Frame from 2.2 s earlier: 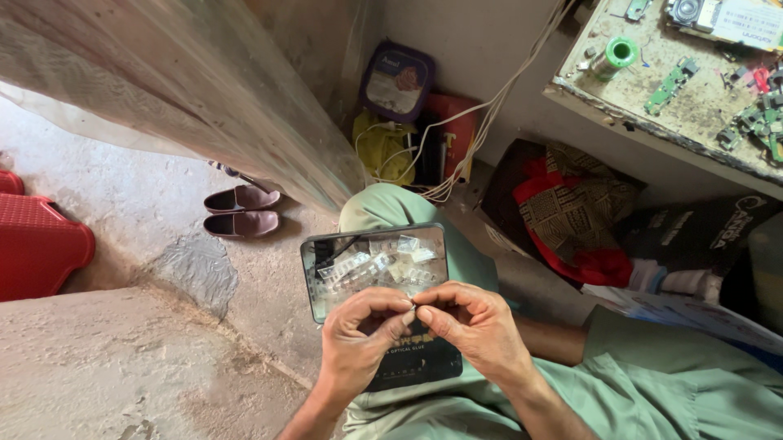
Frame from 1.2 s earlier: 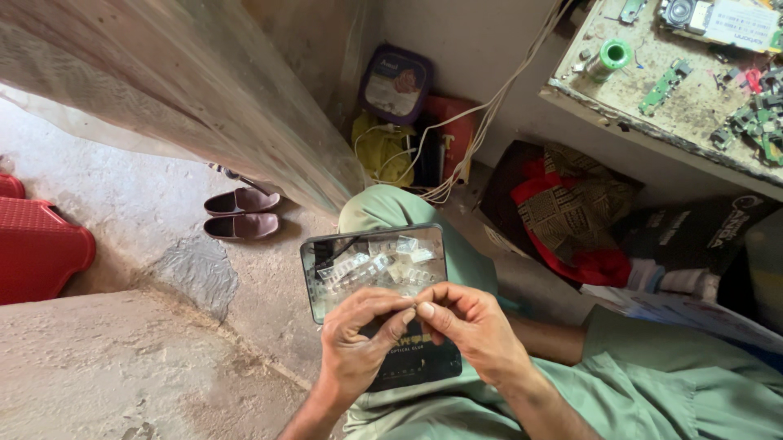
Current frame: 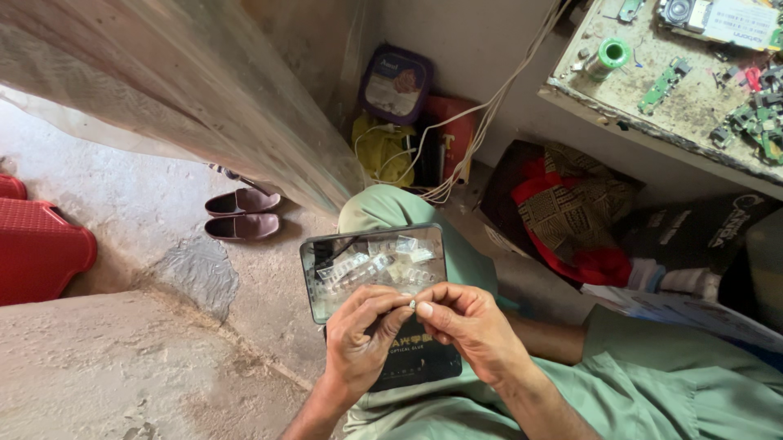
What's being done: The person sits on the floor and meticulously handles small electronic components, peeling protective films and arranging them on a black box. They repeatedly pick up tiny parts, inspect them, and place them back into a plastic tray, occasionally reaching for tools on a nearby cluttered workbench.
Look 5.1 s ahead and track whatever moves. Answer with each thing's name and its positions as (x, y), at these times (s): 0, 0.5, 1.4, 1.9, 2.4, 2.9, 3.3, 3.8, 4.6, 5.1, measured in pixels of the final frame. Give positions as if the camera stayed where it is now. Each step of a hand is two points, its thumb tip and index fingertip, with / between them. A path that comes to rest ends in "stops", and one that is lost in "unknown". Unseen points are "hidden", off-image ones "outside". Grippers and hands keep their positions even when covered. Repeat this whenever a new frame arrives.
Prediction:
left hand: (410, 310)/(405, 296) (409, 310)/(404, 297) (411, 314)/(408, 304) (410, 315)/(407, 307) (409, 321)/(402, 307) (394, 307)/(388, 290) (361, 319)/(359, 301) (365, 316)/(365, 297) (359, 298)/(359, 284) (367, 308)/(364, 295)
right hand: (426, 305)/(417, 305) (426, 304)/(416, 305) (431, 301)/(425, 314) (432, 300)/(421, 313) (436, 305)/(431, 307) (704, 113)/(713, 112) (658, 172)/(649, 166) (418, 307)/(413, 300) (404, 316)/(401, 317) (405, 309)/(397, 299)

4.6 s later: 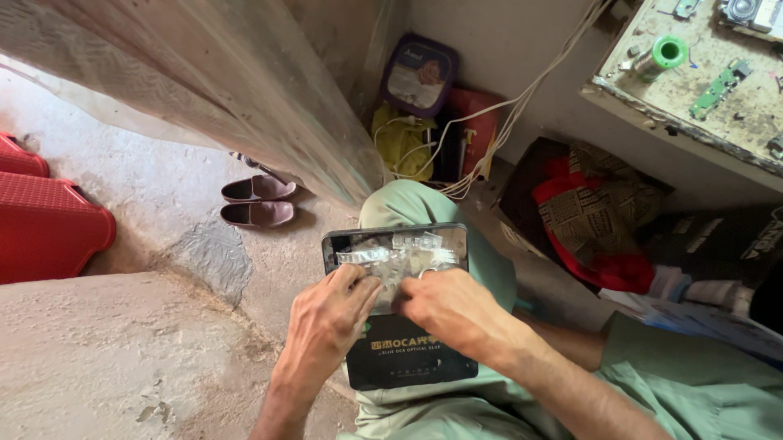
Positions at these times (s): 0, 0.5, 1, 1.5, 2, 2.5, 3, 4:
clear plastic strip of components: hidden (396, 295) (420, 297) (417, 297) (416, 302) (414, 303) (394, 300) (394, 300)
left hand: (374, 294)/(375, 280) (382, 304)/(379, 292) (407, 310)/(409, 305) (404, 302)/(407, 306) (402, 301)/(408, 306) (399, 300)/(404, 302) (359, 308)/(353, 289) (360, 308)/(351, 291)
right hand: (418, 314)/(415, 315) (421, 308)/(413, 297) (421, 311)/(420, 290) (419, 312)/(414, 291) (422, 312)/(414, 295) (428, 304)/(418, 299) (437, 304)/(436, 296) (427, 301)/(411, 285)

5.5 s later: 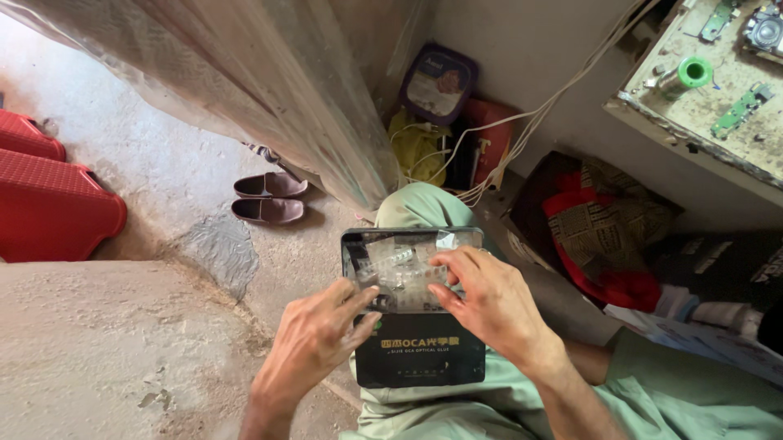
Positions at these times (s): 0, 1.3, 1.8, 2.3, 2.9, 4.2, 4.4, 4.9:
left hand: (373, 319)/(371, 290) (379, 305)/(365, 277) (341, 291)/(335, 271) (368, 293)/(365, 264) (356, 272)/(348, 248) (347, 285)/(356, 262) (347, 285)/(353, 252) (357, 278)/(357, 253)
right hand: (432, 292)/(433, 264) (414, 314)/(410, 265) (385, 320)/(375, 278) (386, 314)/(390, 273) (398, 311)/(405, 273) (406, 295)/(425, 256) (406, 296)/(429, 265) (403, 303)/(419, 262)

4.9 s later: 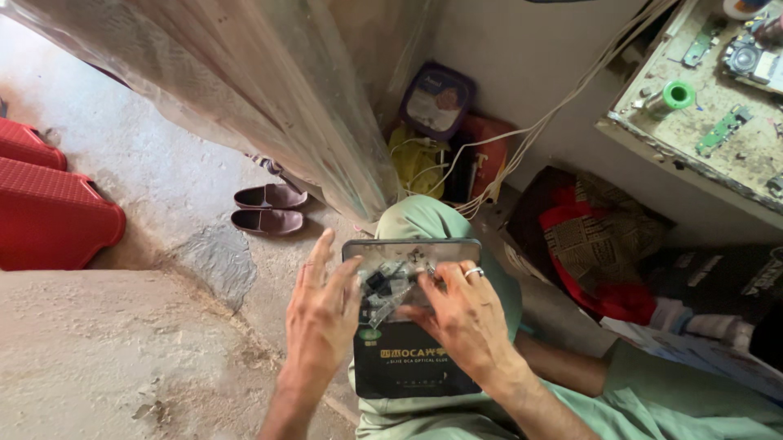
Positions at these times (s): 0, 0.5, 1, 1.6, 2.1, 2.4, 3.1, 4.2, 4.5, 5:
left hand: (357, 285)/(358, 260) (413, 283)/(404, 263) (403, 282)/(394, 270) (410, 273)/(408, 250) (413, 262)/(407, 254) (409, 261)/(404, 252) (421, 261)/(417, 249) (397, 262)/(393, 255) (396, 260)/(393, 250) (384, 263)/(383, 253)
right hand: (403, 310)/(419, 269) (415, 305)/(431, 270) (437, 272)/(423, 251) (438, 269)/(429, 253) (437, 266)/(440, 257) (438, 264)/(442, 256) (447, 267)/(452, 259) (441, 265)/(438, 249) (441, 265)/(430, 244) (437, 265)/(435, 254)

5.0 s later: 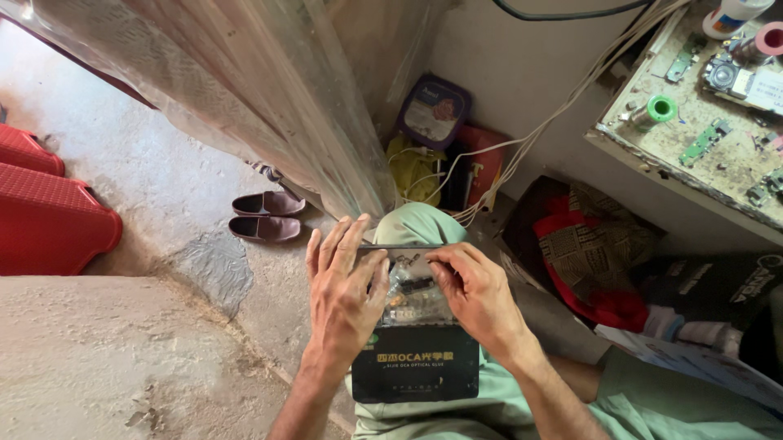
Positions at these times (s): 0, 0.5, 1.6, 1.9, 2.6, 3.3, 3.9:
tiny dark metal component: hidden (428, 275) (497, 283) (565, 303) hidden hidden hidden
left hand: (382, 266)/(381, 255) (422, 286)/(418, 266) (407, 273)/(408, 269) (421, 270)/(417, 268) (371, 273)/(370, 262) (413, 264)/(406, 260) (404, 264)/(403, 265)
right hand: (434, 267)/(432, 256) (437, 276)/(426, 271) (512, 291)/(504, 276) (582, 314)/(576, 300) (750, 366)/(756, 362) (778, 374)/outside (769, 358)/(768, 377)

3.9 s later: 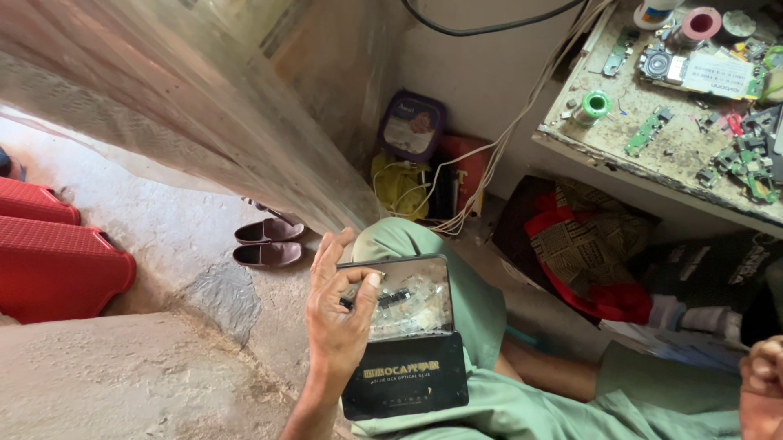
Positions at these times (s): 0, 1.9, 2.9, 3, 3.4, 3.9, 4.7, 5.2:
left hand: (377, 279)/(376, 279) (358, 252)/(354, 246) (378, 294)/(376, 284) (386, 293)/(384, 285) (387, 293)/(385, 292) (395, 331)/(396, 322) (402, 330)/(398, 319) (397, 338)/(400, 321)
right hand: (764, 334)/(766, 354) outside (612, 371)/(603, 357) (604, 370)/(597, 356) (598, 377)/(590, 364) (439, 356)/(433, 336) (423, 324)/(411, 316) (420, 323)/(405, 308)

